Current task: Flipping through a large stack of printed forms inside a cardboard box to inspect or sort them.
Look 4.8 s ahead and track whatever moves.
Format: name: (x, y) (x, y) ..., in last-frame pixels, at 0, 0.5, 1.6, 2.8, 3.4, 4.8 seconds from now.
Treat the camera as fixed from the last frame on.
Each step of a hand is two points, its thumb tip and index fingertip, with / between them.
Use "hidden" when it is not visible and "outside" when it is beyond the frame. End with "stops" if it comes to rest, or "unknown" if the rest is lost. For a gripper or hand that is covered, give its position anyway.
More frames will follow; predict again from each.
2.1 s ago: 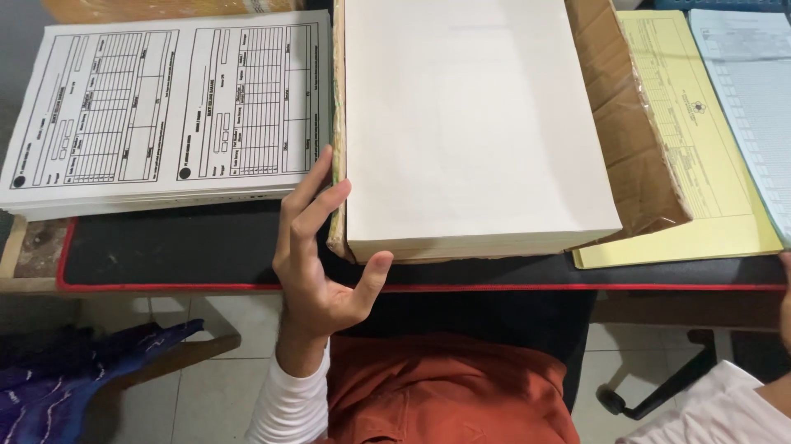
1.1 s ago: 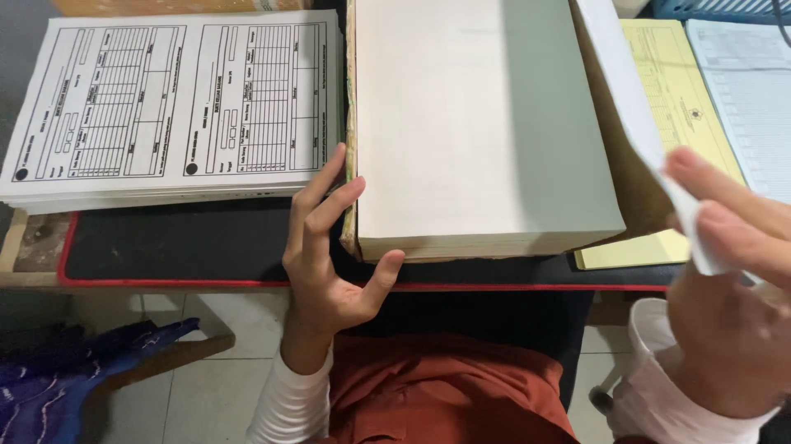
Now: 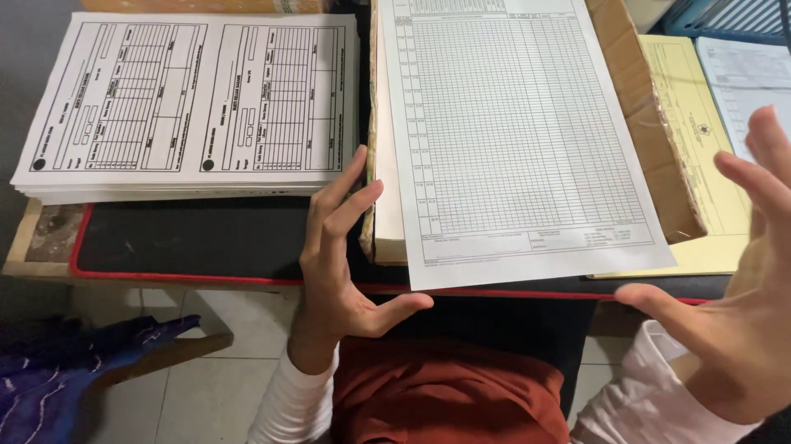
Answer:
yellow form sheet: (695, 148) (695, 148) (699, 153) (609, 134) (505, 115) (477, 107)
left hand: (433, 298)/(374, 191) (395, 239)/(376, 194) (406, 252)/(375, 195) (406, 247)/(377, 196) (411, 284)/(349, 183) (311, 222)/(320, 170)
right hand: (624, 291)/(722, 162) (595, 272)/(736, 170) (663, 258)/(669, 266) (704, 225)/(661, 210) (472, 236)/(469, 201) (554, 232)/(568, 199)

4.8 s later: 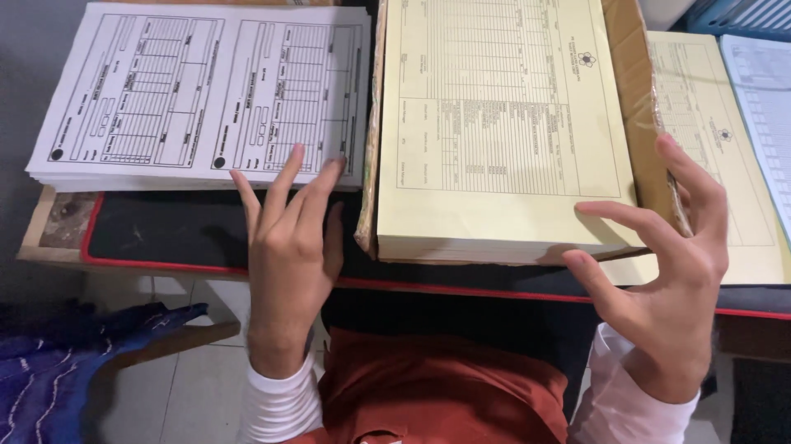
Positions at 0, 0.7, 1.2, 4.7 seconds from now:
white two-panel form sheet: (210, 94) (326, 117) (516, 176) (518, 101)
white grid form sheet: (764, 123) (764, 123) (764, 123) (668, 148)
left hand: (323, 212)/(336, 160) (376, 240)/(363, 245) (500, 341)/(515, 336) (422, 249)/(383, 160)
right hand: (572, 238)/(589, 206) (623, 246)/(634, 185) (642, 292)/(763, 200) (712, 277)/(718, 250)

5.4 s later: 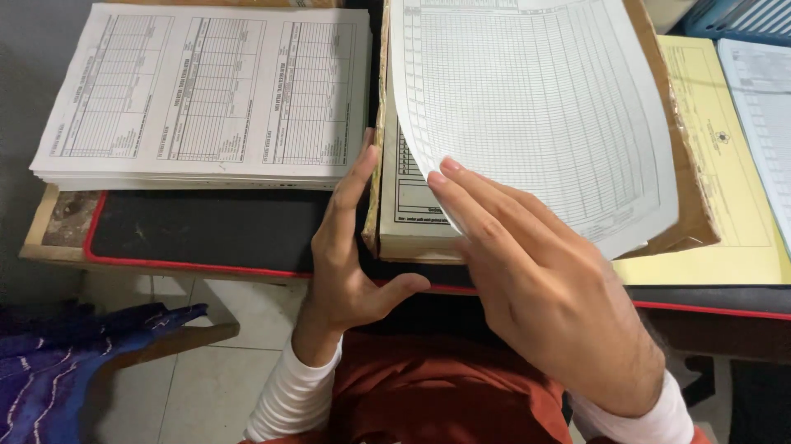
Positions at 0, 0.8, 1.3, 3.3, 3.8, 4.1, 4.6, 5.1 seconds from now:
white grid form sheet: (525, 117) (502, 101) stops
yellow form sheet: (714, 154) (714, 154) (714, 154) hidden hidden (734, 131) (588, 132) (495, 131)
left hand: (427, 284)/(366, 158) (401, 233)/(364, 160) (406, 239)/(364, 155) (413, 241)/(369, 157) (409, 232)/(371, 156) (409, 238)/(371, 153) (406, 253)/(370, 155) (421, 262)/(370, 155)
right hand: (469, 240)/(437, 179) (628, 265)/(732, 174) (647, 281)/(645, 263) unknown

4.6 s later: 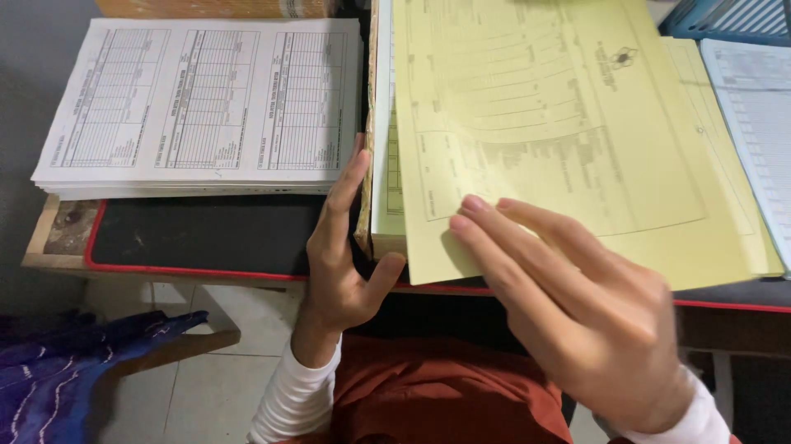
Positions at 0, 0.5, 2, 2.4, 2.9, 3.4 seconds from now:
yellow form sheet: (562, 136) (477, 136) stops
white three-panel form sheet: (208, 101) (208, 101) (203, 115) (208, 132) (253, 152) (529, 237)
left hand: (396, 257)/(359, 162) (411, 265)/(359, 162) (308, 212)/(327, 175) (313, 213)/(322, 175) (302, 217)/(308, 204) (506, 355)/(526, 349)
right hand: (490, 253)/(457, 223) (511, 302)/(550, 186) (579, 236)/(600, 167) (585, 234)/(608, 169) (589, 247)/(621, 173) outside/(739, 193)

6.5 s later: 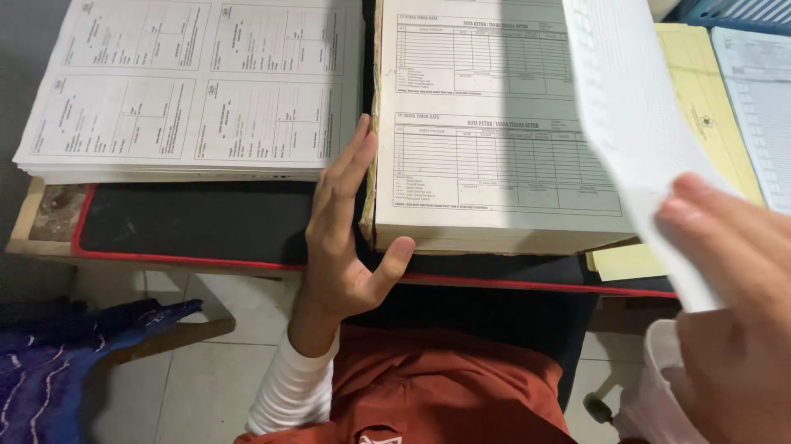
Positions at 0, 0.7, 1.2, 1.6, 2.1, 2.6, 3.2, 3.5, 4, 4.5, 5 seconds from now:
white grid form sheet: (643, 123) (505, 99) (505, 99) (505, 99) (505, 99) (505, 99) (505, 99) (505, 99) (505, 99) hidden hidden
yellow form sheet: (704, 117) (704, 117) (704, 117) (704, 117) (704, 150) (709, 153) (733, 142) (639, 118) (520, 115) (479, 73) (479, 73)
left hand: (410, 238)/(371, 146) (424, 285)/(362, 152) (435, 299)/(359, 156) (399, 226)/(367, 156) (398, 236)/(372, 157) (404, 238)/(374, 156) (407, 239)/(376, 155) (408, 244)/(376, 158) (430, 275)/(370, 154) (402, 216)/(370, 148) (362, 231)/(343, 139)
right hand: (715, 284)/(640, 209) (464, 336)/(455, 234) (581, 279)/(633, 175) (615, 273)/(706, 170) (628, 307)/(648, 254) (706, 260)/(710, 263) (721, 247)/(720, 231) (635, 233)/(604, 216) (450, 271)/(454, 212) (562, 258)/(646, 125) (524, 216)/(568, 135)

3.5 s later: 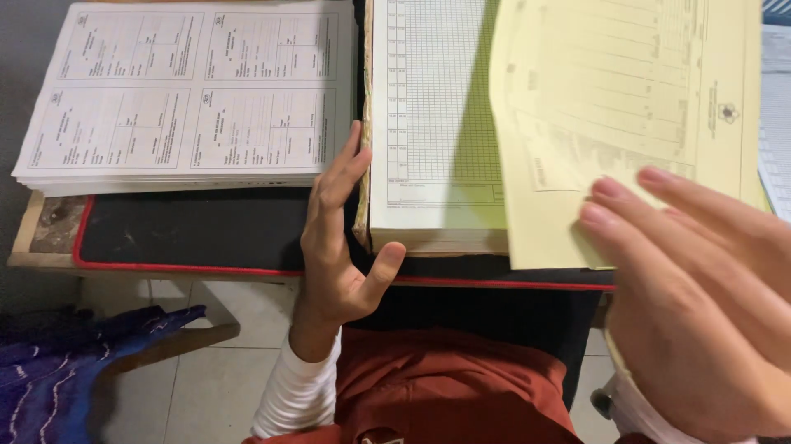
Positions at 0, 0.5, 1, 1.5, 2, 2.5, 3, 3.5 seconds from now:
yellow form sheet: (624, 111) (506, 112) (464, 70) stops
white four-panel form sheet: (198, 84) (198, 84) (198, 84) (198, 84) (183, 95) (196, 101) (406, 120) (499, 95)
left hand: (400, 244)/(366, 158) (423, 274)/(360, 155) (394, 216)/(360, 149) (353, 231)/(332, 140) (282, 193)/(301, 154) (230, 178)/(261, 175) (461, 254)/(477, 258) (441, 246)/(459, 245)
right hand: (625, 228)/(594, 212) (443, 270)/(443, 211) (557, 254)/(637, 118) (518, 213)/(559, 130) (523, 212)/(564, 128) (549, 201)/(586, 116) (706, 228)/(688, 94) (628, 270)/(733, 148)

